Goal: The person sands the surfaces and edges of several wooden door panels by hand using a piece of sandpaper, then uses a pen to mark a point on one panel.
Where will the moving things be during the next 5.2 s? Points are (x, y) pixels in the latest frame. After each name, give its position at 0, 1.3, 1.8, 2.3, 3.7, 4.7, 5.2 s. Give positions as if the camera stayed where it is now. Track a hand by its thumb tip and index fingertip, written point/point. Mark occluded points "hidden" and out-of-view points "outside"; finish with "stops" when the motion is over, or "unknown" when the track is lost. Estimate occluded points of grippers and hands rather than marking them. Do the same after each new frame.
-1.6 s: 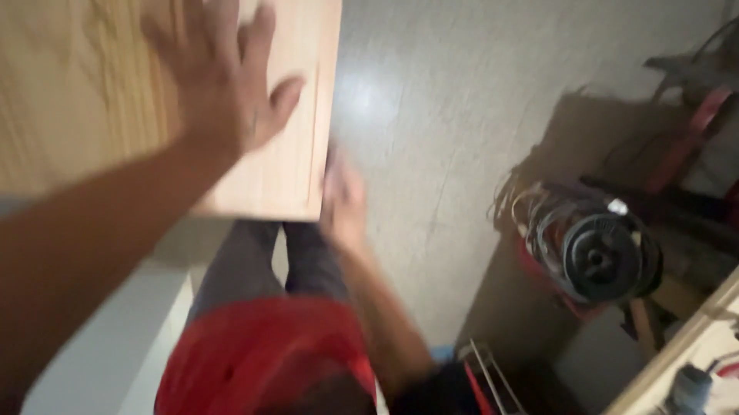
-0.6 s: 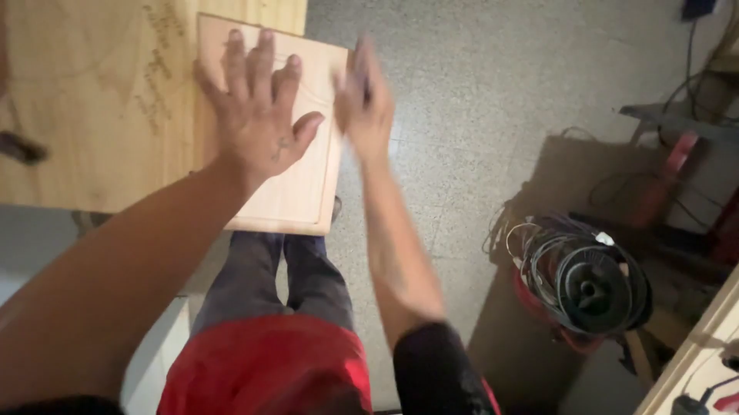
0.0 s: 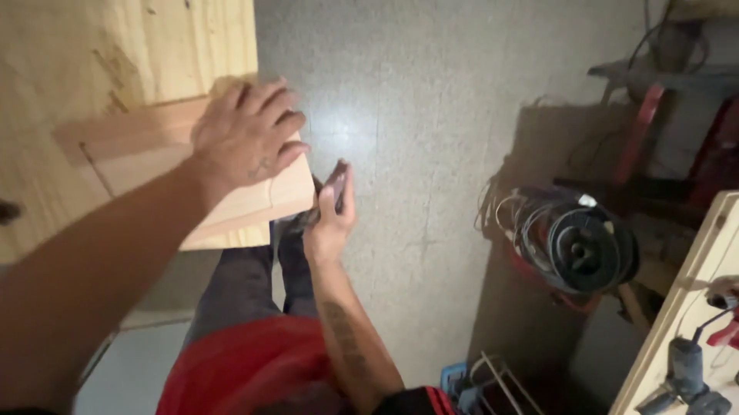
light wooden door panel with arched groove: (191, 165) (196, 159) (194, 162) (192, 152) (197, 154) (194, 142) hidden
folded dark red sandpaper block: (336, 187) (323, 138) (315, 171) (311, 143) (310, 186) (305, 195) (313, 165)
left hand: (305, 147)/(298, 112) (292, 137)/(265, 113) (293, 126)/(262, 105) (292, 125)/(262, 100) (291, 122)/(263, 106) (294, 117)/(270, 77) unknown
right hand: (330, 185)/(353, 165) (329, 145)/(315, 114) (308, 158)/(324, 125) (317, 140)/(312, 119) (306, 180)/(318, 150) (297, 201)/(314, 174) (307, 169)/(317, 145)

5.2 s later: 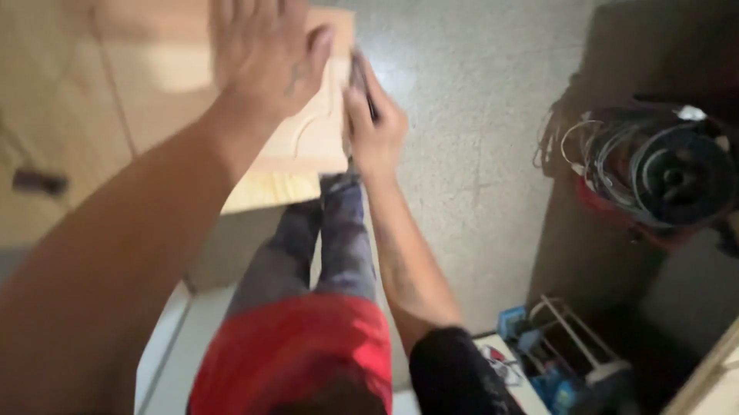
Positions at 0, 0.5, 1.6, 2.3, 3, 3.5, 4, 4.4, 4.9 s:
light wooden door panel with arched groove: hidden hidden hidden (220, 84) (225, 41) (255, 35) (246, 28) (258, 24) (245, 5)
folded dark red sandpaper block: (363, 88) (366, 59) (351, 66) (374, 42) (374, 221) (375, 135) (342, 137) outside outside
right hand: (357, 93)/(365, 62) (360, 60)/(362, 34) (355, 73)/(362, 36) (365, 40)/(373, 7) (362, 229)/(370, 200) (375, 137)/(370, 104) (339, 127)/(346, 87) outside outside

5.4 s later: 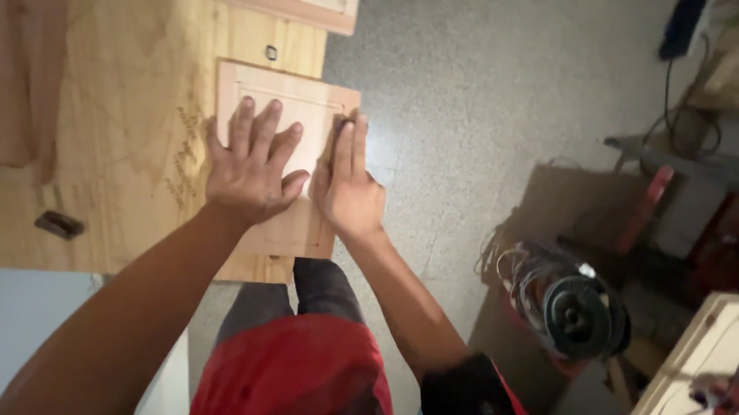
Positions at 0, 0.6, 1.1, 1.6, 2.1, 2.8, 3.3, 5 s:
folded dark red sandpaper block: (343, 141) (344, 118) (361, 78) (342, 137) (364, 92) (343, 110) (337, 146) (305, 225)
right hand: (325, 152)/(349, 107) (335, 120)/(358, 89) (340, 96)/(366, 64) (345, 144)/(354, 106) (343, 121)/(361, 84) (337, 134)/(346, 98) (335, 155)/(341, 120) (317, 233)/(304, 212)

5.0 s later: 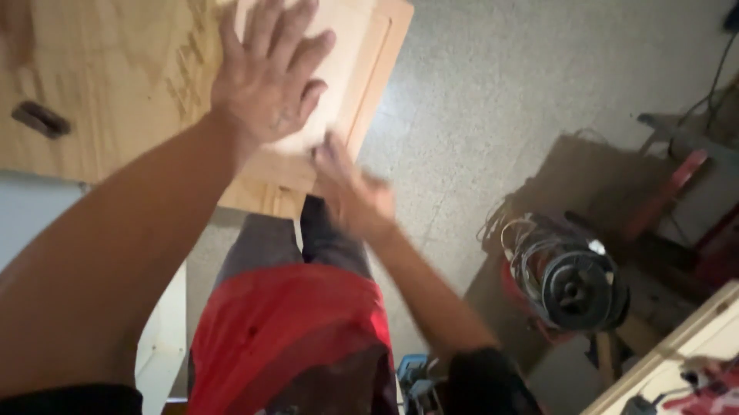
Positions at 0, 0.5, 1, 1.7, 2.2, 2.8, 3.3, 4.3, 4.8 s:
light wooden door panel with arched groove: (306, 75) (293, 83) (279, 92) (277, 72) (248, 107) (60, 127) outside hidden hidden
folded dark red sandpaper block: (324, 161) (309, 264) (332, 221) (367, 156) (331, 201) hidden hidden hidden hidden
right hand: (335, 173)/(325, 145) (318, 266)/(307, 252) (236, 275)/(221, 247) (368, 160)/(371, 138) (334, 194)/(332, 177) (279, 233)/(303, 196) outside outside outside

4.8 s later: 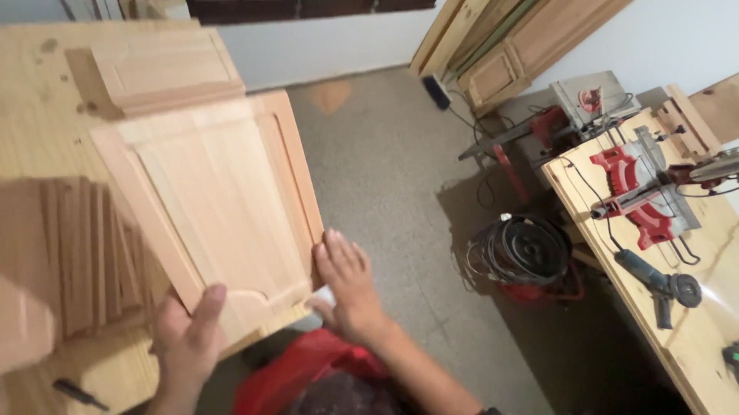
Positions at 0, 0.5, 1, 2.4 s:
light wooden door panel with arched groove: (217, 213) (238, 211) (296, 231) (295, 238)
left hand: (215, 285)/(207, 273) (223, 282)/(213, 269) (258, 303)/(243, 294) (197, 252)/(207, 259)
right hand: (307, 295)/(320, 245) (308, 248)/(306, 212) (192, 272)/(187, 156) (367, 252)/(361, 252)

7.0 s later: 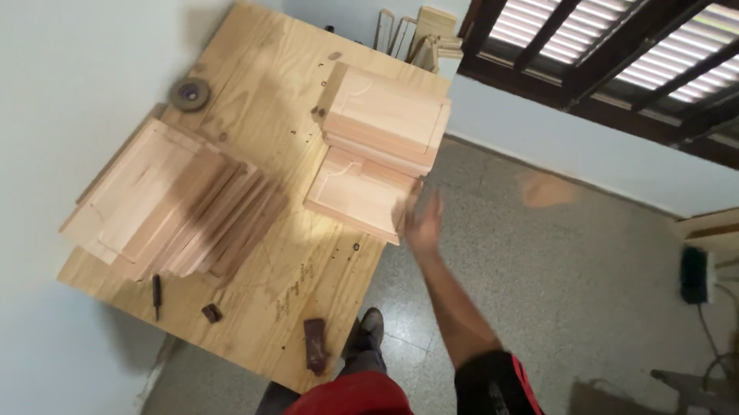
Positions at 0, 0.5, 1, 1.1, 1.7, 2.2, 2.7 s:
light wooden door panel with arched groove: (360, 194) (343, 196) (343, 196) (343, 196) (343, 196) (343, 196) hidden
folded dark red sandpaper block: (315, 345) (315, 345) (315, 345) (315, 345) (303, 342) (329, 370) (353, 396)
light wooden door panel with arched groove: (141, 194) (141, 194) (140, 197) (137, 199) (99, 266) (211, 337) (284, 338)

